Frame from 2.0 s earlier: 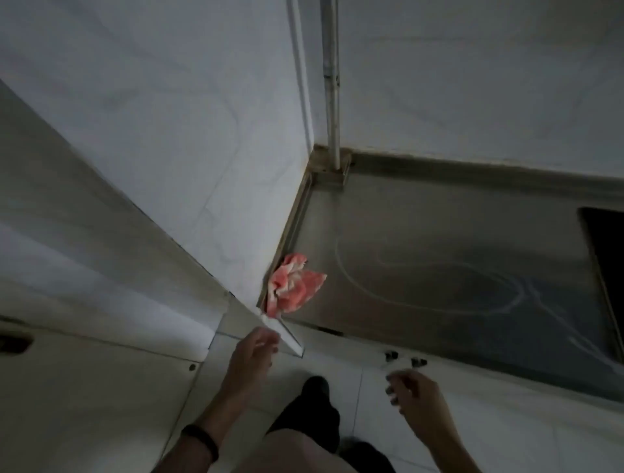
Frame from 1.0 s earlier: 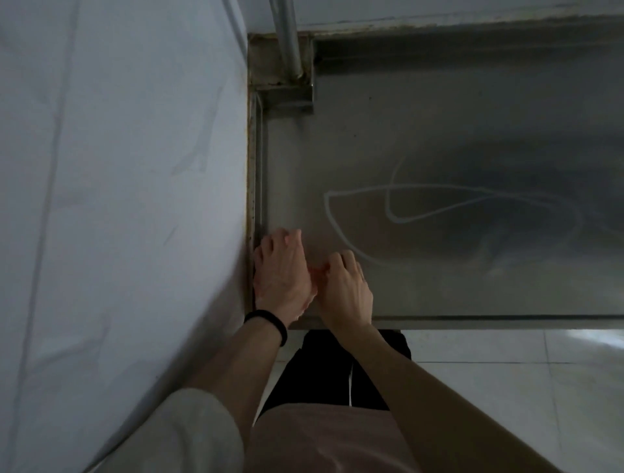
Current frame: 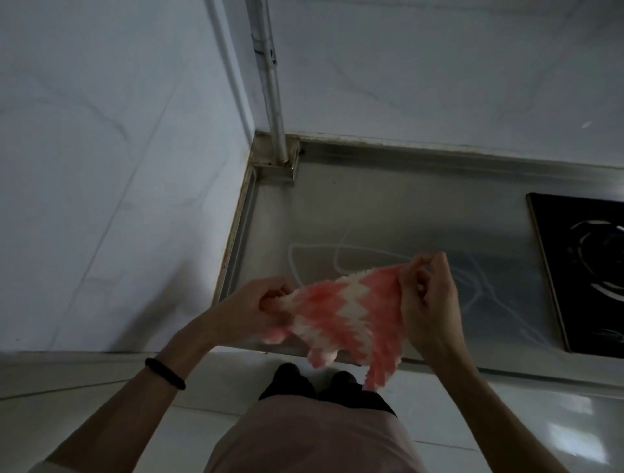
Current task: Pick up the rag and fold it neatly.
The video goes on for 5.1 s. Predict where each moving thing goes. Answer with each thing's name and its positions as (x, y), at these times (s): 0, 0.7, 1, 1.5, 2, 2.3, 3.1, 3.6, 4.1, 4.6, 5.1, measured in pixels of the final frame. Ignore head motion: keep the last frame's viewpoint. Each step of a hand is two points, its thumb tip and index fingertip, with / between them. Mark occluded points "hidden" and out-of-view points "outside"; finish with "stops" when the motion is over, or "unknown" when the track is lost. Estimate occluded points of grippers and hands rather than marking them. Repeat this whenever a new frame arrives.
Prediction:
pink and white rag: (346, 314) (382, 195) (382, 202) (386, 190) (388, 159) (375, 172) (379, 199) (387, 178) (350, 179) (370, 225) (382, 224)
left hand: (293, 321)/(296, 309) (304, 150)/(306, 150) (379, 135)/(384, 138) (397, 162)/(390, 136) (374, 110)/(383, 99) (356, 122)/(362, 114) (408, 151)/(421, 149) (396, 124)/(402, 125) (301, 142)/(302, 134) (360, 184)/(360, 182) (383, 200)/(374, 172)
right hand: (406, 265)/(408, 275) (495, 179)/(497, 182) (425, 140)/(417, 146) (420, 116)/(396, 124) (403, 171)/(382, 170) (411, 158)/(404, 157) (413, 196)/(411, 177) (366, 231)/(359, 208) (410, 201)/(415, 213) (371, 176)/(365, 191) (374, 168)/(375, 177)

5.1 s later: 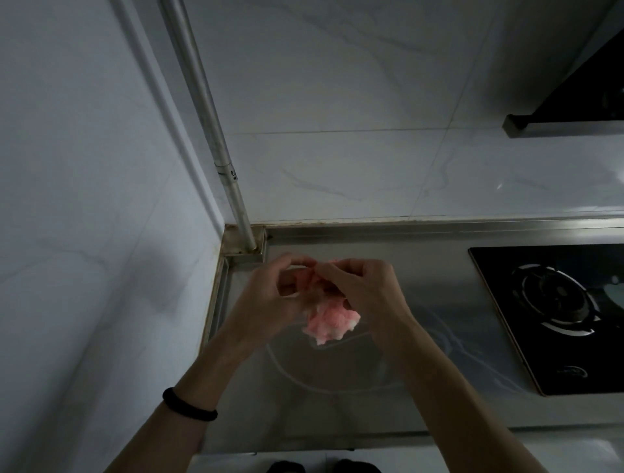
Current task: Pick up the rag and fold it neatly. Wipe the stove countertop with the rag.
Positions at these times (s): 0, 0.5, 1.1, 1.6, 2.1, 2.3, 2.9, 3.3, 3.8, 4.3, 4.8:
pink and white rag: (328, 312) (334, 309) (270, 369) (262, 349) (261, 290) (254, 314) (249, 283) (264, 357) (317, 397) (298, 275) (303, 347)
left hand: (328, 290)/(319, 266) (334, 317)/(345, 302) (235, 393)/(230, 363) (237, 397)/(231, 373) (231, 392)/(226, 366) (234, 382)/(226, 358) (237, 354)/(229, 330) (245, 340)/(238, 318) (264, 326)/(256, 303) stops
right hand: (317, 264)/(318, 272) (344, 307)/(316, 307) (266, 380)/(260, 358) (250, 361)/(253, 336) (248, 299)/(256, 275) (240, 329)/(246, 303) (238, 294)/(242, 272) (237, 386)/(244, 354) (303, 418)/(305, 383) (287, 283)/(291, 264) (287, 364)/(290, 337)

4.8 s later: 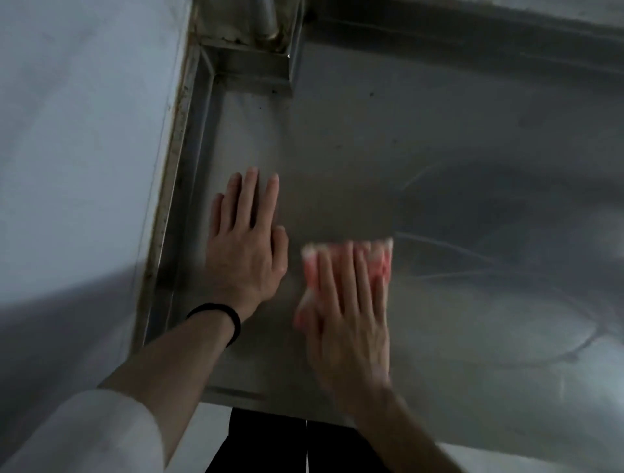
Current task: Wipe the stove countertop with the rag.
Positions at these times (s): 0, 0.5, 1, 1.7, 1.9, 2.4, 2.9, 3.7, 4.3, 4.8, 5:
pink and white rag: (345, 279) (401, 99) (382, 306) (450, 79) (435, 195) (456, 184) (471, 197) (531, 404) (558, 115) (531, 370) (541, 333)
left hand: (277, 224)/(266, 177) (276, 224)/(265, 176) (276, 226)/(266, 175) (278, 226)/(267, 176) (278, 224)/(265, 176) (278, 225)/(266, 176) (276, 224)/(265, 177) (435, 228)/(438, 179) stops
right hand: (311, 302)/(324, 256) (376, 117)/(386, 73) (347, 331)/(362, 282) (420, 94)/(432, 51) (400, 220)/(410, 172) (423, 204)/(431, 159) (434, 215)/(455, 169) (494, 422)/(501, 372) (524, 127)/(538, 85) (494, 389)/(503, 344) (498, 354)/(509, 304)

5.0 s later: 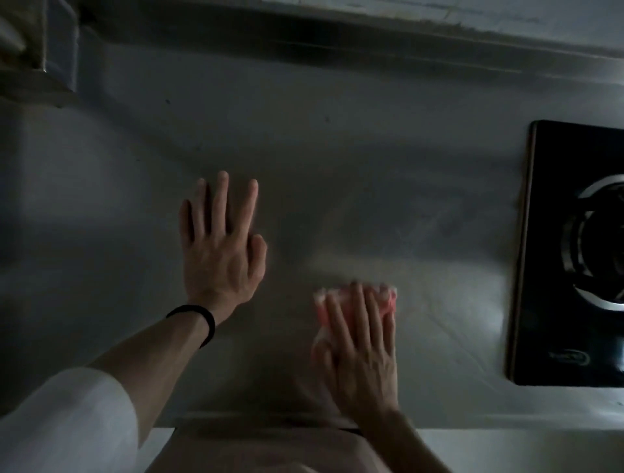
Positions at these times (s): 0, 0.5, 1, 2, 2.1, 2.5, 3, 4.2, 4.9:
pink and white rag: (354, 317) (405, 114) (384, 317) (412, 336) (424, 264) (448, 116) (393, 364) (486, 147) (365, 360)
left hand: (254, 233)/(246, 181) (254, 233)/(247, 181) (253, 233)/(246, 181) (253, 234)/(246, 181) (252, 233)/(247, 181) (253, 233)/(247, 180) (253, 233)/(247, 182) (378, 243)/(386, 196) (377, 244)/(386, 198)
right hand: (321, 339)/(325, 294) (370, 134)/(388, 88) (351, 335)/(357, 294) (377, 352)/(385, 312) (387, 281)/(401, 239) (414, 129)/(432, 88) (355, 380)/(374, 336) (455, 162)/(469, 120) (337, 384)/(344, 345)

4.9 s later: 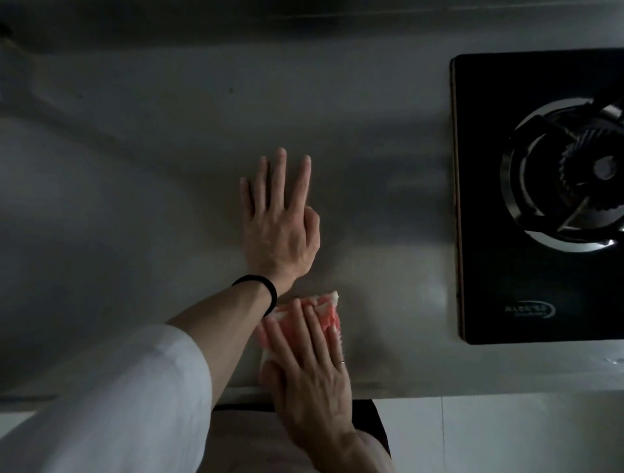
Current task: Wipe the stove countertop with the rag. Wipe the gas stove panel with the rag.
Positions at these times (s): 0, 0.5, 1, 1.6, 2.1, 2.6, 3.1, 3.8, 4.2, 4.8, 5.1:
pink and white rag: (300, 330) (413, 229) (405, 54) (419, 94) (389, 288) (419, 294) (342, 330) (565, 315) (524, 286) (486, 93) (495, 80)
left hand: (304, 210)/(301, 159) (305, 210)/(300, 158) (304, 210)/(298, 158) (305, 211)/(299, 160) (305, 210)/(300, 158) (304, 210)/(301, 159) (309, 209)/(301, 158) (403, 216)/(395, 161) (415, 218)/(416, 172) stops
right hand: (274, 357)/(272, 314) (377, 251)/(391, 205) (369, 80)/(384, 30) (388, 114)/(398, 68) (356, 312)/(367, 270) (384, 302)/(406, 264) (316, 352)/(328, 312) (583, 327)/(564, 283) (492, 327)/(494, 277) (451, 100)/(486, 55) (456, 86)/(493, 42)

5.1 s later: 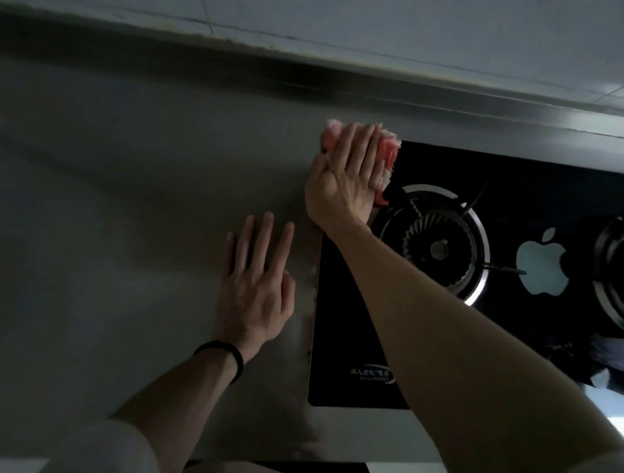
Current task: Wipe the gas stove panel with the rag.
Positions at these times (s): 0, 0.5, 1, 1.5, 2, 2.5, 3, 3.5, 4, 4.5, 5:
pink and white rag: (360, 158) (336, 300) (302, 423) (438, 435) (408, 441) (446, 407) (417, 358) (502, 330) (534, 248) (484, 169) (458, 163)
right hand: (325, 157)/(359, 126) (306, 319)/(326, 278) (274, 451)/(281, 404) (408, 457)/(430, 420) outside/(388, 427) (416, 413)/(461, 379) (381, 349)/(430, 335) (470, 327)/(506, 301) (510, 262)/(531, 222) (478, 190)/(468, 143) (463, 177)/(456, 159)

